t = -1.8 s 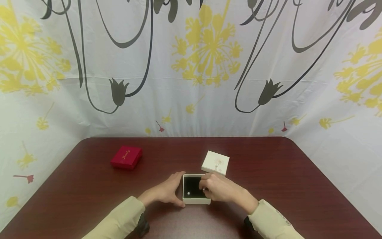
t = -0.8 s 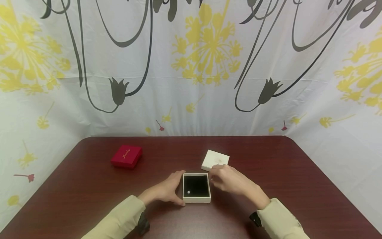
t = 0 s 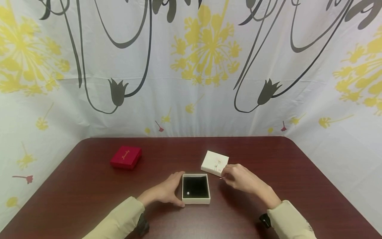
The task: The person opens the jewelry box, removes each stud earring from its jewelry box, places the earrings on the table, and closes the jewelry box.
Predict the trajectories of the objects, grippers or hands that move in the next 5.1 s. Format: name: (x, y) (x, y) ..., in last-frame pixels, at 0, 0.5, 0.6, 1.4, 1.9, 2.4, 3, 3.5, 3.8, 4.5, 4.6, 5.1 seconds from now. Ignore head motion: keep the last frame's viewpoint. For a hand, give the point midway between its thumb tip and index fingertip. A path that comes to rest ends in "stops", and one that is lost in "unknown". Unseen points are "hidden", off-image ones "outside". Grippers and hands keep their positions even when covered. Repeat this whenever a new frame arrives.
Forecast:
pearl stud earring: (223, 178) hidden hidden hidden hidden hidden (230, 183) (230, 183) hidden hidden hidden hidden
right hand: (227, 179) (233, 181) (235, 181) (234, 184) (233, 184) (232, 184) (232, 184) (232, 184) (230, 179) (219, 178) (218, 179) (209, 182)

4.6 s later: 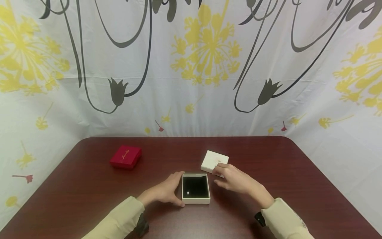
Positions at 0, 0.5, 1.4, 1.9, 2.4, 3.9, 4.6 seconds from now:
right hand: (218, 179) (208, 182) (198, 190) (195, 192) stops

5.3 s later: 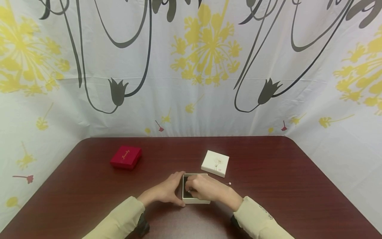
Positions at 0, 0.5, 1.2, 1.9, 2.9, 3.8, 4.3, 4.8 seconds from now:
pearl stud earring: hidden hidden (195, 188) (208, 180) (225, 179) (235, 184) (236, 187) (237, 190)
right hand: (194, 193) (195, 193) (200, 189) (213, 181) (230, 179) (240, 185) (241, 188) (242, 190)

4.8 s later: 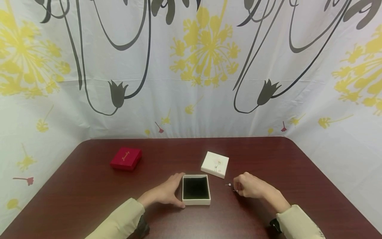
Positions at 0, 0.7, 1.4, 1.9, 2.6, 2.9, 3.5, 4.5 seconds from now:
right hand: (241, 191) (240, 192) (239, 191) (236, 185) (228, 174) (222, 168) stops

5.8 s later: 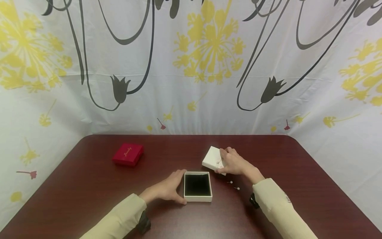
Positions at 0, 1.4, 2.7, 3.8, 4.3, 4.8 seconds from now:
white jewelry box lid with flower print: (216, 160) (204, 170) (198, 184) stops
right hand: (222, 163) (210, 172) (202, 184) (202, 183) (201, 185) (201, 187)

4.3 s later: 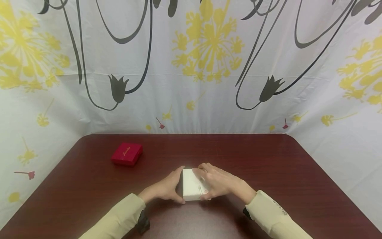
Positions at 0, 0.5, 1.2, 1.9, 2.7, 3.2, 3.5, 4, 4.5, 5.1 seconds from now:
white jewelry box base with black lining: (197, 189) (197, 189) (197, 189) (197, 189) (197, 189) (197, 189) (197, 189) (197, 189) (197, 188) (194, 180)
right hand: (200, 184) (200, 186) (206, 183) (206, 185) (206, 185) (205, 185) (205, 185) (205, 185) (206, 184) (203, 176)

